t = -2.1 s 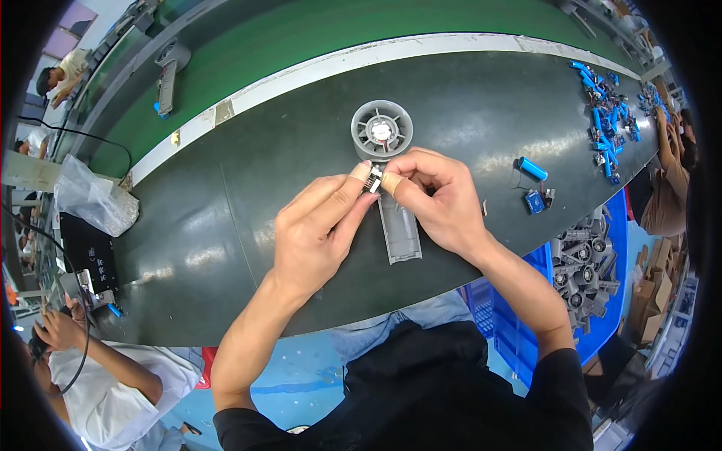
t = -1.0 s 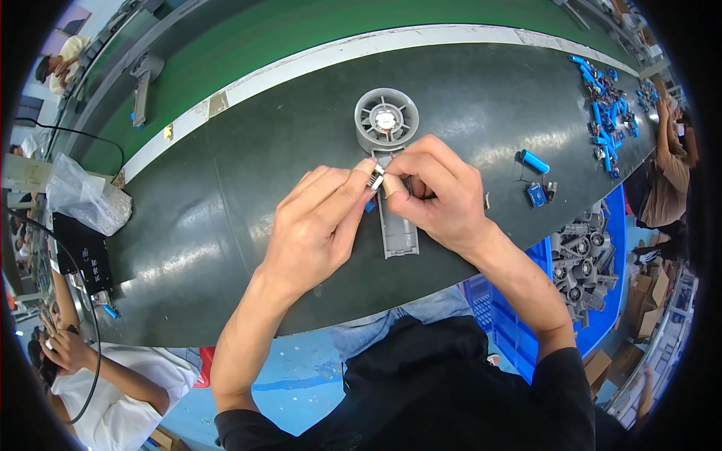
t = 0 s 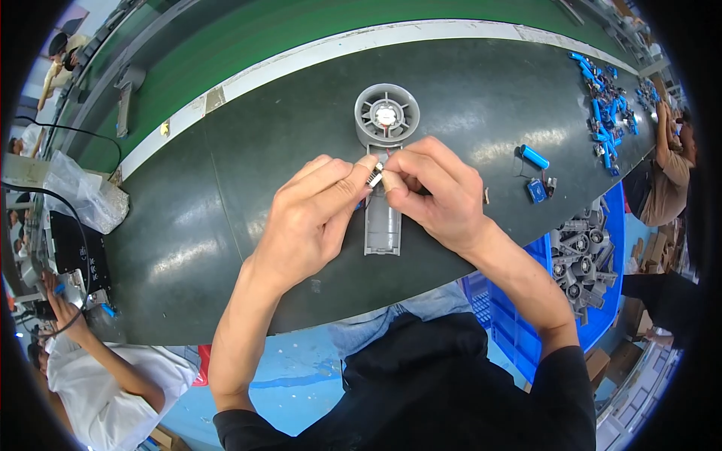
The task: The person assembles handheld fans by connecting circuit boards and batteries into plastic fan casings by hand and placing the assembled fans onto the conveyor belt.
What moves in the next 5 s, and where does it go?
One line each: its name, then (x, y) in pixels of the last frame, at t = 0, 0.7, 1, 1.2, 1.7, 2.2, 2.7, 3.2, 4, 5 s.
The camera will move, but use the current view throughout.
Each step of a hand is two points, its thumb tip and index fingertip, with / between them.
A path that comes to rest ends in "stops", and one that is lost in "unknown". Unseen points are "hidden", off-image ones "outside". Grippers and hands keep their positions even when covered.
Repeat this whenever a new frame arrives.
gray plastic fan casing: (385, 151) (387, 149) (248, 40) (204, 37) (84, 102) stops
circuit board with blue battery: (375, 178) (393, 187) (243, 32) (215, 38) (141, 67) (72, 114) stops
gray plastic fan casing: hidden outside outside outside outside outside outside (400, 54) (380, 130) (380, 130)
circuit board with blue battery: hidden hidden hidden hidden hidden hidden hidden hidden (500, 170) (365, 153)
left hand: (358, 192)/(374, 158) (353, 179)/(342, 145) (224, 66)/(221, 50) (190, 47)/(185, 38) (286, 25)/(274, 3) (319, 41)/(309, 14) (337, 41)/(312, 6) (375, 59)/(349, 2) (411, 141)/(411, 89) (384, 146)/(384, 136)
right hand: (392, 173)/(392, 166) (421, 179)/(423, 161) (410, 184)/(411, 171) (393, 185)/(395, 174) (528, 23)/(535, 21) (535, 11)/(567, 7) (467, 16)/(489, 20) (568, 54)/(569, 37) (487, 190)/(505, 156) (415, 161)/(411, 139)

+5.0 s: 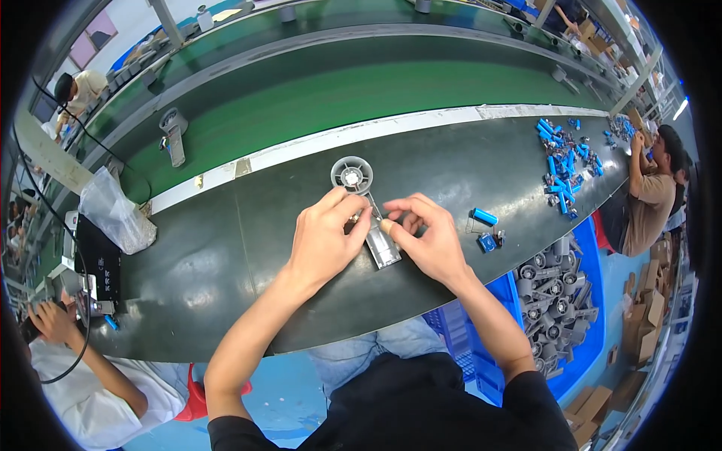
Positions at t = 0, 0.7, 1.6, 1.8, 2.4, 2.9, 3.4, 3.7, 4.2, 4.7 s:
circuit board with blue battery: (353, 219) (338, 208) (342, 225) (346, 224) (351, 219) (352, 221) (352, 221) (353, 223) stops
left hand: (367, 214)/(367, 207) (358, 205)/(360, 195) (345, 224)/(343, 201) (347, 227)/(348, 201) (345, 225)/(352, 199) (349, 229)/(354, 203) (348, 232)/(358, 206) stops
right hand: (389, 226)/(387, 210) (377, 204)/(378, 194) (358, 217)/(361, 209) (358, 217)/(361, 209) (362, 216)/(362, 207) (365, 217)/(366, 211) (369, 220)/(368, 212) (371, 222)/(368, 216) stops

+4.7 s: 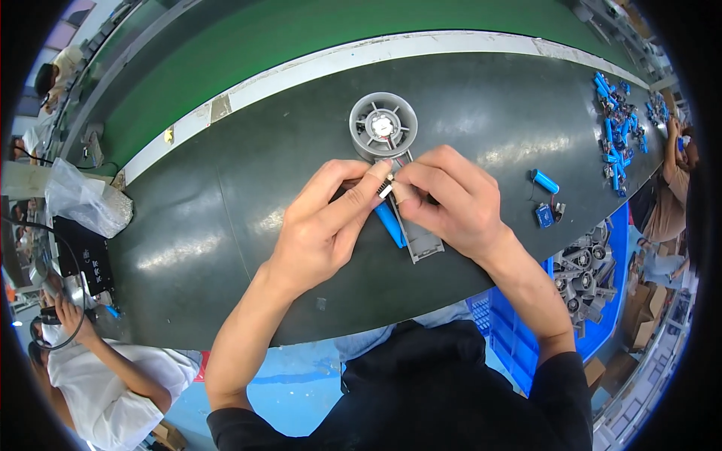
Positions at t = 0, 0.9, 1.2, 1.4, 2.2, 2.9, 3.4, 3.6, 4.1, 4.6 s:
gray plastic fan casing: (394, 163) (394, 163) (394, 163) (394, 163) (340, 70) outside stops
circuit board with blue battery: (386, 203) (380, 195) (383, 193) (378, 200) (311, 109) (226, 22) stops
gray plastic fan casing: (583, 8) (583, 8) (583, 8) (583, 8) (583, 8) (583, 8) (583, 8) outside (578, 53) (391, 182)
left hand: (369, 196)/(390, 163) (364, 180)/(367, 172) (368, 185)/(371, 166) (369, 186)/(374, 161) (301, 66)/(303, 64) (359, 53)/(344, 40) (372, 88)/(356, 67) (364, 83)/(352, 65) (375, 78)/(359, 48) (381, 158)/(354, 107)
right hand: (407, 181)/(405, 176) (384, 188)/(391, 180) (390, 182)/(395, 171) (401, 186)/(407, 162) (359, 96)/(365, 92) (502, 2)/(511, 6) (563, 26)/(585, 22) (552, 19)/(575, 18) (504, 83)/(526, 61) (551, 210)/(558, 196)

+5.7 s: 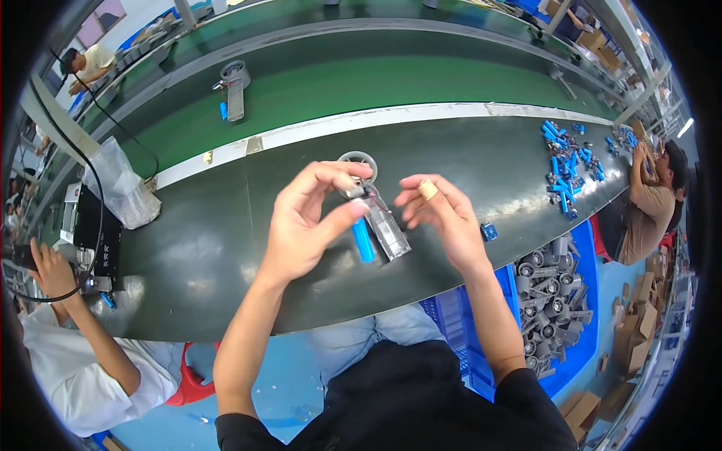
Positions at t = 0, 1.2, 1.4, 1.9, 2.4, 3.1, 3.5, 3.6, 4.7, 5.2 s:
circuit board with blue battery: (360, 223) (338, 213) (345, 217) (357, 226) stops
left hand: (362, 210)/(355, 188) (341, 211)/(348, 201) (350, 219)/(349, 195) (354, 220)/(351, 196) (355, 221)/(355, 198) (353, 227)/(359, 201) (353, 227)/(362, 198) (350, 226)/(360, 198) (344, 224)/(359, 198) (344, 228)/(359, 197)
right hand: (424, 184)/(402, 182) (366, 204)/(362, 194) (373, 205)/(371, 196) (370, 205)/(370, 196) (372, 206)/(372, 197) (376, 205)/(376, 199) stops

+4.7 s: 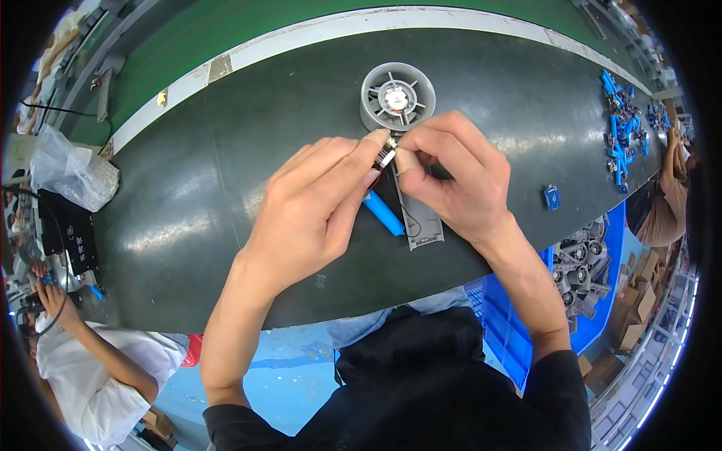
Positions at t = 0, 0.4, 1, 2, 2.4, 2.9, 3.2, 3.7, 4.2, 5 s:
gray plastic fan casing: (405, 138) (405, 138) (405, 138) outside outside stops
circuit board with blue battery: (382, 177) (381, 179) (381, 184) (273, 16) (247, 4) (148, 69) stops
gray plastic fan casing: hidden hidden hidden outside outside outside outside (462, 198) (414, 179) (396, 179)
small blue circuit board: (552, 198) (552, 198) (552, 198) (552, 198) (552, 198) (552, 198) (552, 198) (545, 190) (628, 163) (639, 162)
bunch of blue batteries with circuit boards: (619, 140) (619, 140) (619, 140) (619, 140) (619, 140) (619, 140) (619, 140) (619, 140) (619, 140) (589, 128)
left hand: (359, 177)/(383, 137) (358, 181)/(384, 136) (356, 178)/(386, 144) outside (292, 23)/outside (288, 20)/outside (309, 28)/outside (396, 123)/(348, 70) (377, 127)/(344, 81) (380, 150)/(346, 93)
right hand: (403, 151)/(407, 145) (404, 151)/(408, 146) (403, 156)/(408, 148) outside outside (546, 4)/(557, 20) (531, 17)/(532, 28) (525, 191)/(548, 165) (623, 160)/(627, 161) (564, 120)/(580, 101)

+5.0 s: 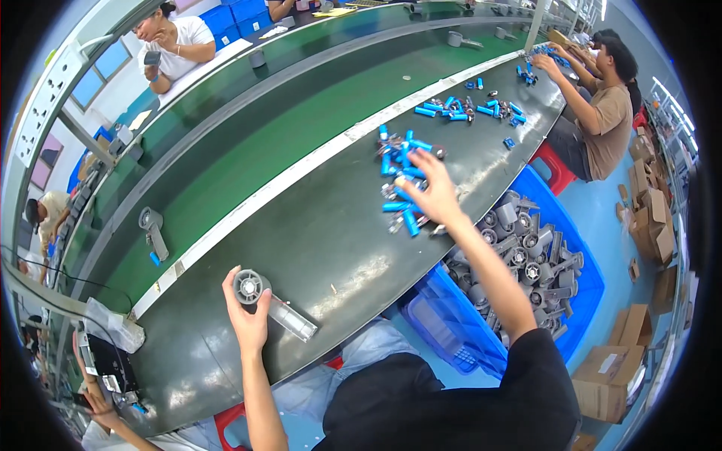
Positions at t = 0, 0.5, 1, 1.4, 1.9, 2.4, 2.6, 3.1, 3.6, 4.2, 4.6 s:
gray plastic fan casing: (271, 303) (275, 301) (263, 292) stops
bunch of blue batteries with circuit boards: (407, 183) (338, 225) stops
circuit board with blue battery: hidden (396, 208) (384, 195) (295, 262) (294, 290) (268, 303) (236, 305) (236, 312) (252, 321) (252, 318) (245, 322)
left hand: (265, 290)/(238, 267) (274, 289)/(248, 262) (257, 278)/(226, 255) (271, 281)/(268, 262) (228, 290)/(224, 279) (275, 312)/(261, 288) (246, 315)/(239, 293) (238, 312)/(240, 299) (267, 311)/(267, 309) (259, 309)/(255, 305) (258, 312)/(254, 299)
right hand: (401, 186)/(411, 157) (407, 198)/(408, 181) (404, 183)/(394, 189) (310, 251)/(311, 262) (315, 290)/(305, 282) (283, 297)/(284, 299) (297, 308)/(286, 298) (302, 295)/(296, 281) (282, 304)/(268, 300) (273, 302)/(264, 296) (272, 301)/(269, 298)

